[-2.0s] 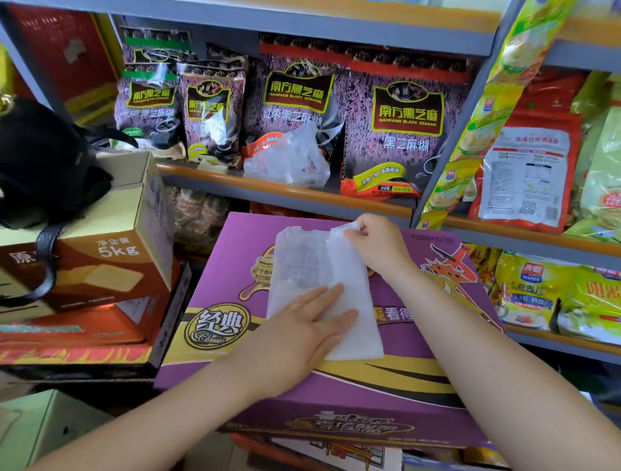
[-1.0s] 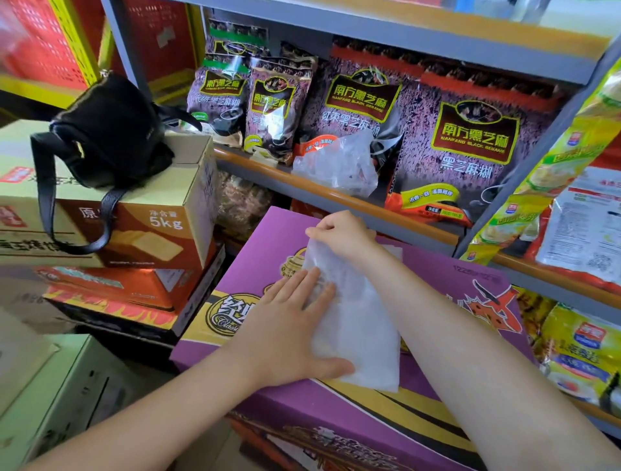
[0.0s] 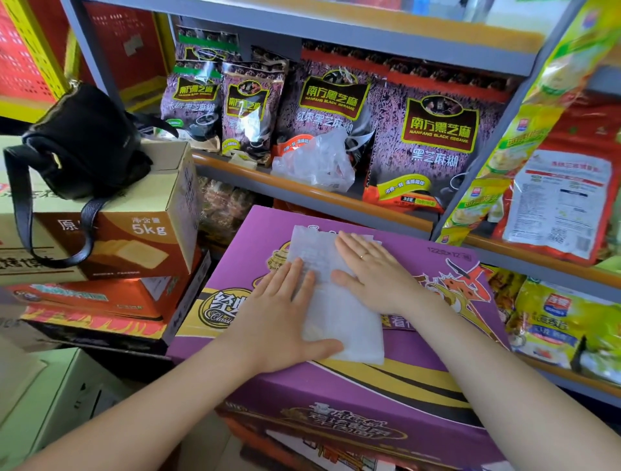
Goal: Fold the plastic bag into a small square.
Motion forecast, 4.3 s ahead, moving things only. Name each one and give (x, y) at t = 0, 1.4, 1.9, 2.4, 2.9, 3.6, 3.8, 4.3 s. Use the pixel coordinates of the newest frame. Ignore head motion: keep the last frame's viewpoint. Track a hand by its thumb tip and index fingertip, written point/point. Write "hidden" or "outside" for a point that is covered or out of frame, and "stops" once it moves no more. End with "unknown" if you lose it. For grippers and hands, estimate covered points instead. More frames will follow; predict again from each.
folded white plastic bag: (335, 296) (333, 292) (326, 293) (336, 284) (346, 290) (362, 295) (345, 295) (347, 293)
left hand: (343, 345)/(317, 259) (322, 345)/(322, 272) (301, 365)/(303, 314) (288, 359)/(315, 297) (308, 274)/(300, 277) (348, 307)/(345, 279) (352, 326)/(343, 266) (363, 331)/(339, 254)
right hand: (330, 271)/(336, 236) (361, 248)/(381, 224) (362, 356)/(352, 337) (370, 303)/(367, 323) (396, 284)/(395, 305) (402, 284)/(406, 275) (370, 285)/(368, 254) (371, 289)/(377, 258)

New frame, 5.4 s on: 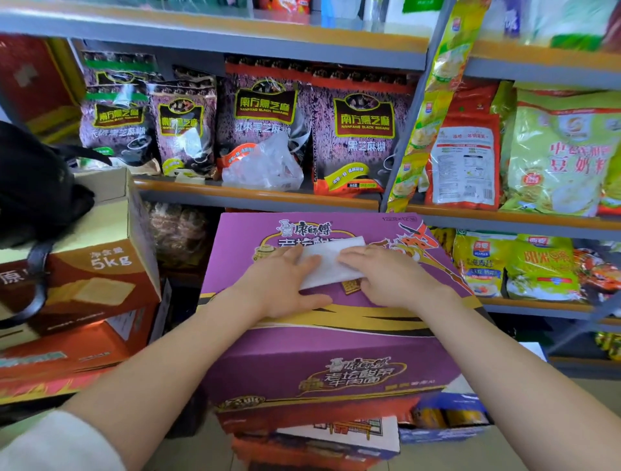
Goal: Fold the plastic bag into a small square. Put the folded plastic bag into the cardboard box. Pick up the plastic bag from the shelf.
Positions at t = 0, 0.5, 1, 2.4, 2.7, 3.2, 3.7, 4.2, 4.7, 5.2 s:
folded white plastic bag: (328, 262) (376, 261) (553, 286) hidden hidden hidden hidden hidden hidden hidden
translucent plastic bag with handles: (264, 167) (264, 167) (264, 167) (264, 167) (264, 167) (264, 167) (263, 166) (293, 166) (316, 198) (330, 246)
left hand: (333, 298)/(324, 250) (361, 275)/(335, 283) (570, 301)/(554, 289) (553, 279)/(534, 270) (511, 236)/(477, 227) (243, 209)/(240, 206) (239, 186)/(239, 187) (285, 150)/(264, 121) (266, 204)/(269, 199) (291, 272)/(322, 264)
right hand: (365, 274)/(337, 258) (400, 256)/(398, 255) (568, 271)/(564, 269) (502, 259)/(506, 263) (470, 214)/(474, 221) (317, 182)/(317, 179) (284, 169)/(299, 161) (298, 144)/(294, 147) (369, 192)/(367, 184) (359, 237)/(345, 172)

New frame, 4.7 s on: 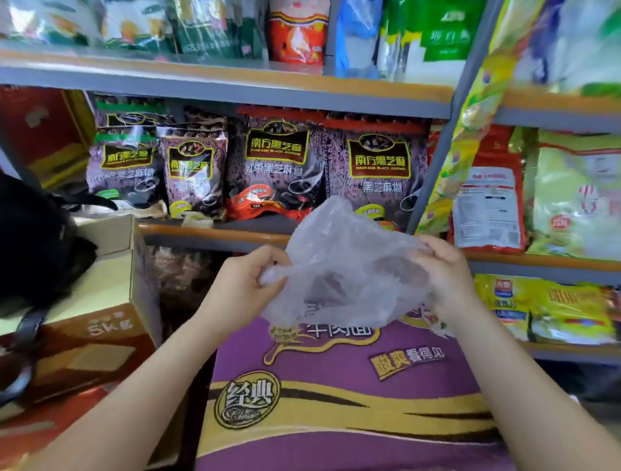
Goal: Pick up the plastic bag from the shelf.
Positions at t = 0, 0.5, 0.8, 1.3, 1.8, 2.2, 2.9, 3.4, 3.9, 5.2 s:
translucent plastic bag with handles: (344, 267) (365, 332) (379, 357) outside outside outside outside outside outside outside
left hand: (289, 277)/(293, 273) (320, 363)/(357, 354) (354, 409)/(390, 388) outside outside outside outside outside outside outside
right hand: (400, 255)/(400, 248) (410, 337)/(385, 251) (396, 321)/(403, 326) (571, 387)/(565, 405) outside outside outside outside outside outside

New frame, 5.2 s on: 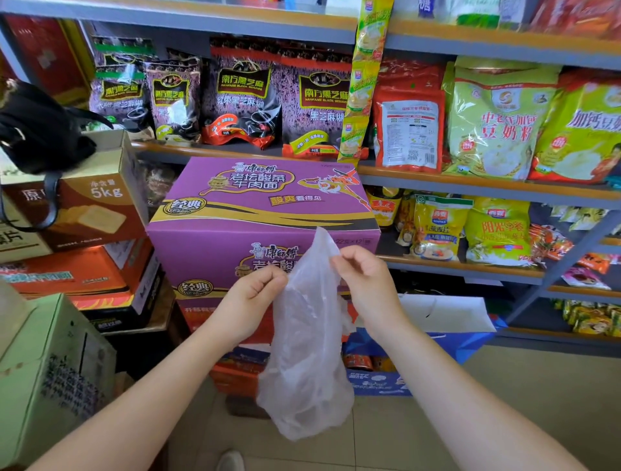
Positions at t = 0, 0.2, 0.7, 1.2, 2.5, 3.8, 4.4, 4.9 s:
translucent plastic bag with handles: (308, 340) (322, 345) (305, 332) (318, 332) (302, 334) (257, 165) (276, 180) (285, 200)
left hand: (285, 276)/(287, 295) (284, 259)/(295, 266) (263, 245)/(275, 247) (248, 265)/(247, 277) (260, 254)/(260, 273) (257, 68)/(258, 80) (292, 110)/(277, 126) (296, 154)/(285, 150)
right hand: (332, 255)/(325, 263) (319, 259)/(311, 264) (338, 292)/(333, 289) (358, 252)/(366, 267) (378, 282)/(384, 294) (302, 119)/(301, 93) (358, 80)/(345, 82) (354, 121)/(349, 123)

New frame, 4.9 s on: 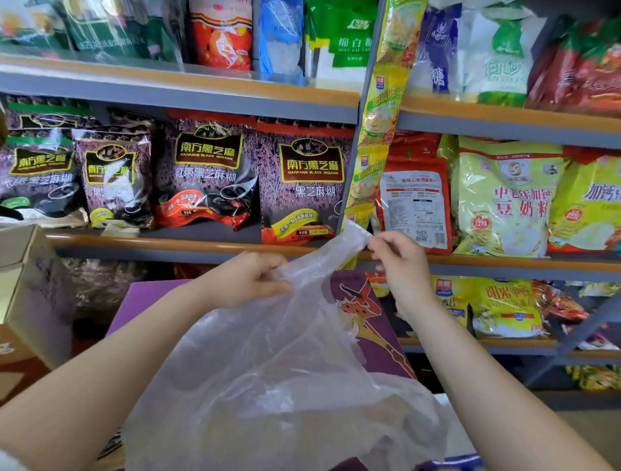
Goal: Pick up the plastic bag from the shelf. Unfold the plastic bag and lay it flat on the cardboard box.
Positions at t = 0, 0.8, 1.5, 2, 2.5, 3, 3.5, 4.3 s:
translucent plastic bag with handles: (281, 374) (310, 381) (278, 407) (276, 428) (271, 419) (264, 384) (271, 379) (263, 344)
left hand: (292, 287)/(276, 285) (281, 289)/(269, 307) (237, 314)/(223, 317) (233, 325)/(213, 334) (218, 302)/(196, 298) (269, 311)/(233, 279) (268, 329)/(224, 280) (223, 261)/(210, 253)
right hand: (374, 236)/(367, 242) (383, 229)/(378, 226) (296, 293)/(303, 293) (317, 309)/(343, 322) (315, 292)/(335, 304) (342, 279)/(372, 290) (270, 295)/(268, 269) (326, 254)/(327, 248)

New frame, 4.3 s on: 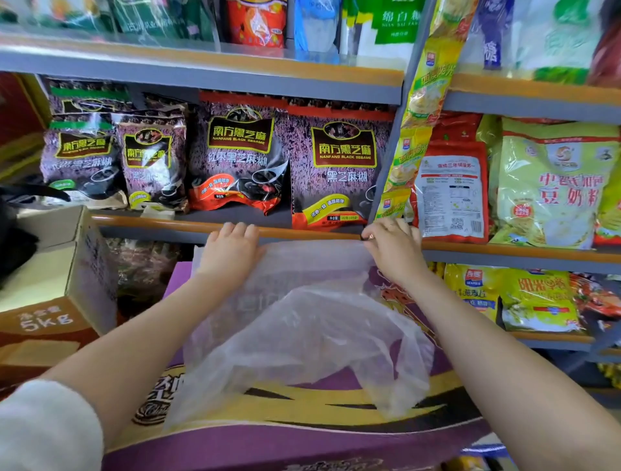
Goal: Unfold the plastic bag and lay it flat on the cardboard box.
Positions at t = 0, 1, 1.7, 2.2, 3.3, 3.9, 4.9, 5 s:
translucent plastic bag with handles: (301, 325) (331, 311) (284, 325) (281, 318) (301, 342) (295, 364) (277, 342) (283, 342)
left hand: (263, 244)/(249, 236) (239, 357)/(243, 329) (151, 381)/(177, 388) (332, 396)/(325, 354) (344, 397)/(337, 365) (261, 390)/(277, 371) (239, 416)/(233, 299) (223, 448)/(228, 312)
right hand: (364, 239)/(364, 234) (471, 336)/(459, 307) (358, 354)/(346, 337) (409, 351)/(431, 324) (404, 426)/(401, 347) (318, 434)/(306, 354) (278, 321)/(294, 284) (309, 306)/(331, 277)

